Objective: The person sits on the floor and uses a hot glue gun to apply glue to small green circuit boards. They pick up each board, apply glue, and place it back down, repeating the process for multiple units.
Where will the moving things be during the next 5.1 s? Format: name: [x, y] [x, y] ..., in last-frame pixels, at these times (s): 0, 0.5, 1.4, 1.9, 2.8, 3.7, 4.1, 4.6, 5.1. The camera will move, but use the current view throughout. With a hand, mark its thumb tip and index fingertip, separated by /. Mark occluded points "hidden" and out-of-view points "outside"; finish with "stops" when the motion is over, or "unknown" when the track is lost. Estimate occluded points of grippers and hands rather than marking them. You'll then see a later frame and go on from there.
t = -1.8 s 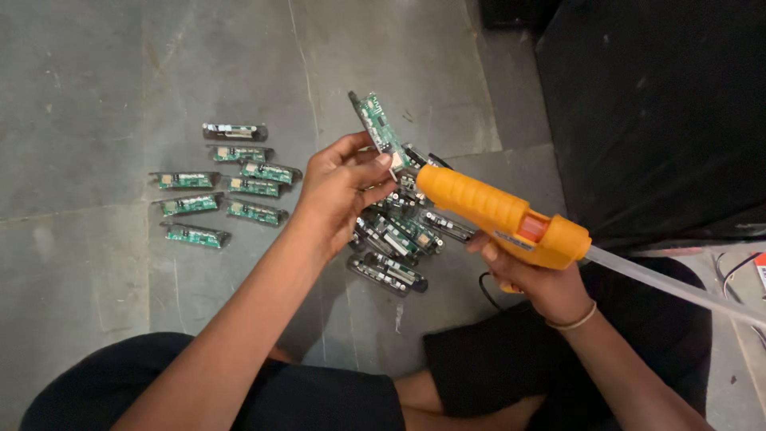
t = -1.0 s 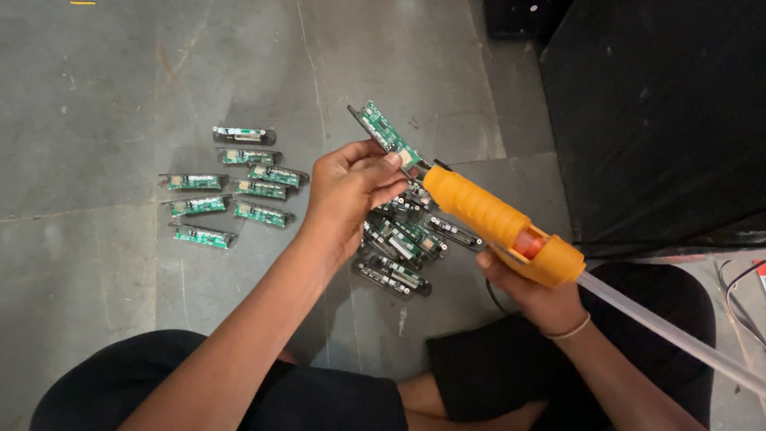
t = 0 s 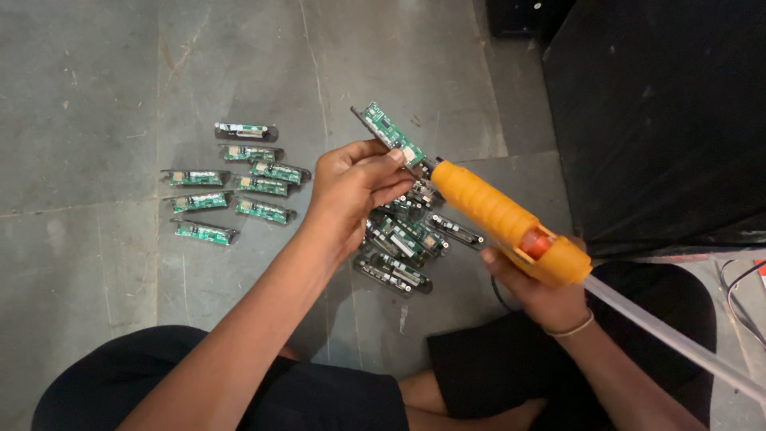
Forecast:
yellow hot glue gun: [510, 223] [509, 223] [522, 221] [520, 222] [512, 224] [611, 173] [609, 174] [602, 171] [595, 172]
green circuit board with black panel: [390, 136] [389, 138] [392, 138] [392, 140] [380, 146] [212, 164] [187, 152] [198, 151] [208, 166]
left hand: [397, 154]/[402, 152] [398, 155]/[400, 155] [395, 163]/[402, 149] [395, 161]/[402, 153] [384, 162]/[394, 155] [177, 166]/[206, 151] [151, 159]/[177, 138] [178, 161]/[202, 135] [193, 162]/[207, 153]
right hand: [482, 261]/[493, 251] [480, 259]/[497, 250] [496, 255]/[503, 249] [494, 259]/[505, 252] [492, 260]/[496, 248] [599, 177]/[589, 158] [604, 176]/[574, 172] [599, 173]/[565, 181] [591, 173]/[562, 173]

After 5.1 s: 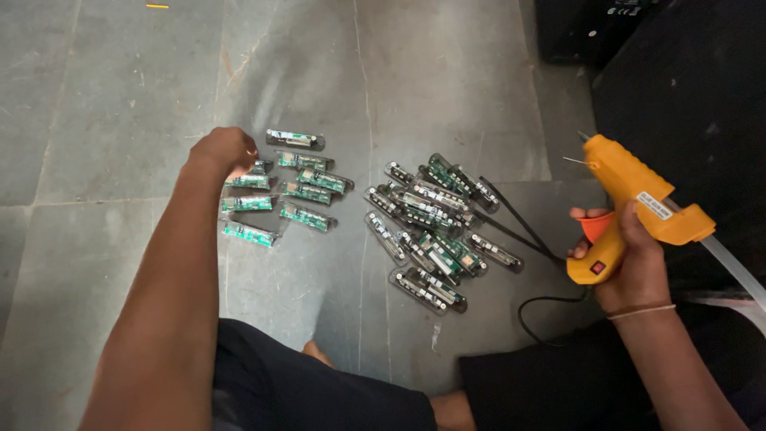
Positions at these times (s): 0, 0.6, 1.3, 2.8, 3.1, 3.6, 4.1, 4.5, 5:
yellow hot glue gun: [638, 200] [614, 203] [563, 221] [548, 221] stops
left hand: [243, 162]/[256, 155] [337, 166]/[341, 156] [430, 186]/[433, 176] [439, 198]/[442, 190] [438, 197]/[443, 188] [419, 206]/[431, 181] [413, 216]/[422, 194] [424, 207]/[429, 193] [431, 217]/[433, 201]
right hand: [634, 201]/[602, 199] [591, 219]/[582, 202] [540, 248]/[543, 213] [531, 254]/[530, 237] [533, 253]/[535, 231] stops

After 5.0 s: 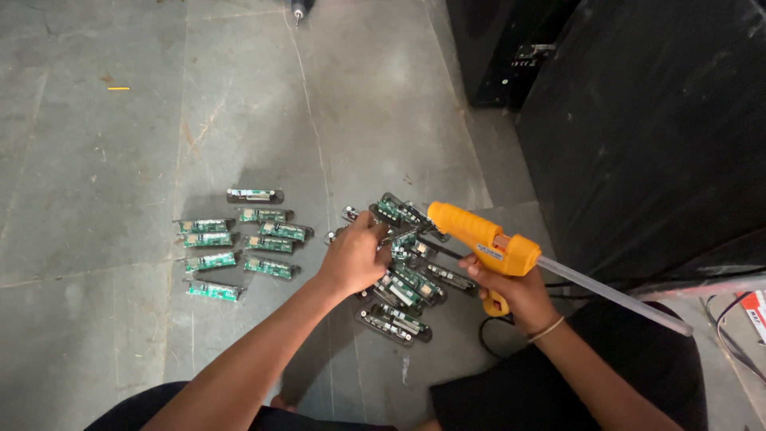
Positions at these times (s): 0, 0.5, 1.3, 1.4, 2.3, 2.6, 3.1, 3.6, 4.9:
yellow hot glue gun: [485, 239] [485, 238] [487, 239] [487, 239] [480, 235] [479, 237] [485, 239] [475, 243] [463, 256]
green circuit board with black panel: [401, 236] [405, 237] [401, 234] [401, 233] [397, 229] [398, 220] [403, 218] [397, 216] [402, 220]
left hand: [384, 251]/[384, 236] [382, 253]/[378, 239] [390, 262]/[379, 240] [388, 261]/[379, 242] [394, 247]/[381, 239] [389, 231]/[377, 228] [393, 226]/[394, 237] [381, 218]/[384, 227] [386, 221]/[395, 227]
right hand: [473, 269]/[473, 250] [472, 269]/[472, 249] [474, 268]/[476, 253] [475, 268]/[476, 252] [468, 265]/[469, 247] [467, 267]/[467, 250] [468, 272]/[469, 256] [462, 286]/[460, 253] [451, 297]/[459, 287]

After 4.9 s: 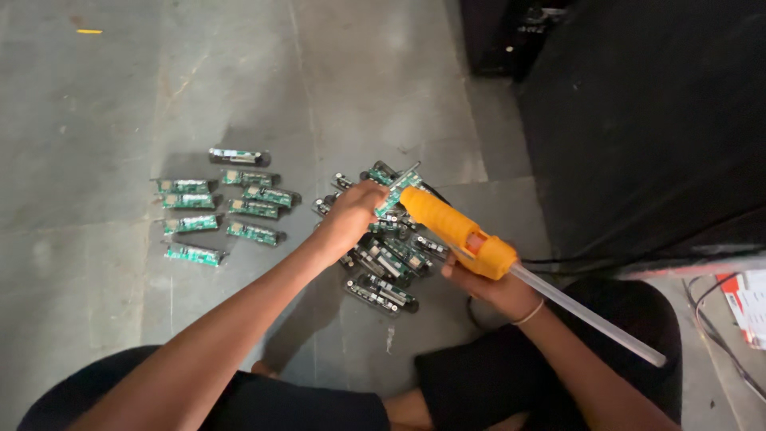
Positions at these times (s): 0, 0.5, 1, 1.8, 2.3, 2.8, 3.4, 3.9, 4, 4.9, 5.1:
yellow hot glue gun: [460, 232] [450, 232] [452, 231] [457, 229] [458, 231] [462, 230] [464, 230] [466, 227] [475, 222] stops
right hand: [444, 273]/[453, 263] [443, 271]/[452, 261] [445, 273]/[451, 259] [448, 269]/[456, 255] [449, 270]/[460, 260] [449, 270]/[460, 266] [452, 270]/[462, 265] [459, 268]/[462, 254] [461, 263]/[467, 256] [460, 263]/[470, 246] [461, 263]/[469, 250]

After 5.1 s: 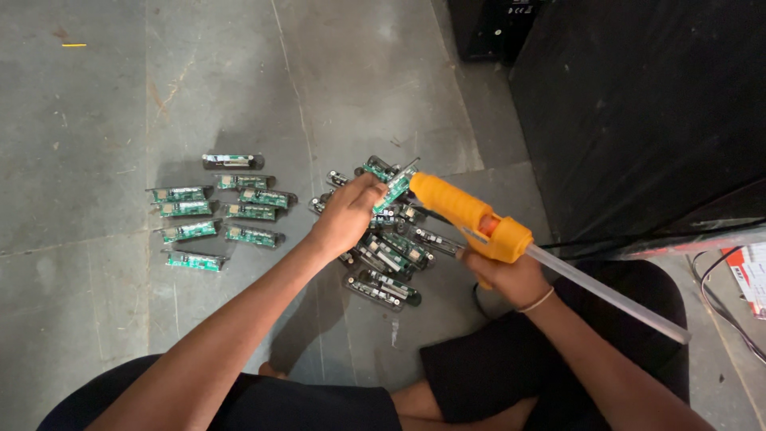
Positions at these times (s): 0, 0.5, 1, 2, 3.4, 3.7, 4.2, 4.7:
yellow hot glue gun: [472, 217] [476, 214] [475, 215] [475, 214] [482, 211] [483, 209] stops
right hand: [460, 255]/[468, 242] [465, 255]/[472, 240] [463, 255]/[472, 237] [465, 253]/[470, 238] [471, 250]/[473, 238] [473, 251]/[475, 236] [478, 249]/[480, 233] [481, 249]/[479, 234]

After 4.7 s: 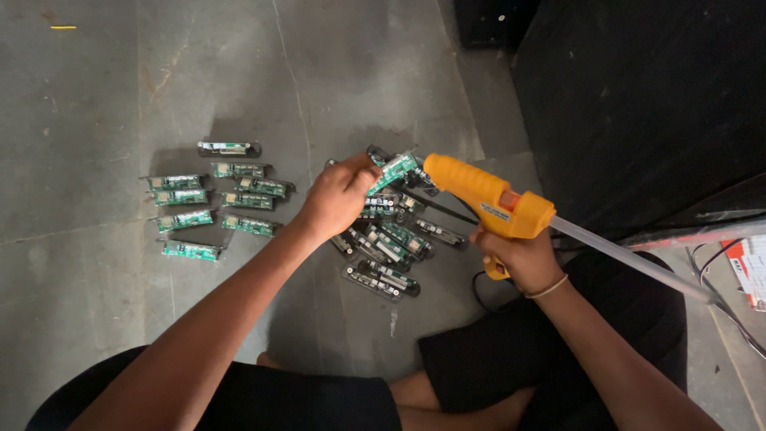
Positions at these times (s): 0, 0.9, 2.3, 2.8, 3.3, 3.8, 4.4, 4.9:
yellow hot glue gun: [490, 198] [493, 196] [494, 196] [493, 197] [498, 195] [497, 196] [496, 195] [473, 212]
green circuit board with black panel: [391, 172] [388, 163] [392, 163] [392, 162] [394, 161] [399, 163] [400, 159] [378, 144]
left hand: [366, 171]/[373, 173] [361, 162]/[368, 170] [370, 165]/[380, 189] [370, 164]/[379, 190] [372, 161]/[381, 165] [382, 166]/[373, 175] [385, 171]/[370, 170] [372, 159]/[381, 166]
right hand: [482, 239]/[481, 224] [484, 240]/[483, 218] [479, 238]/[481, 224] [481, 240]/[481, 225] [482, 238]/[484, 222] [484, 239]/[484, 213] [481, 236]/[482, 215] [470, 256]/[462, 235]

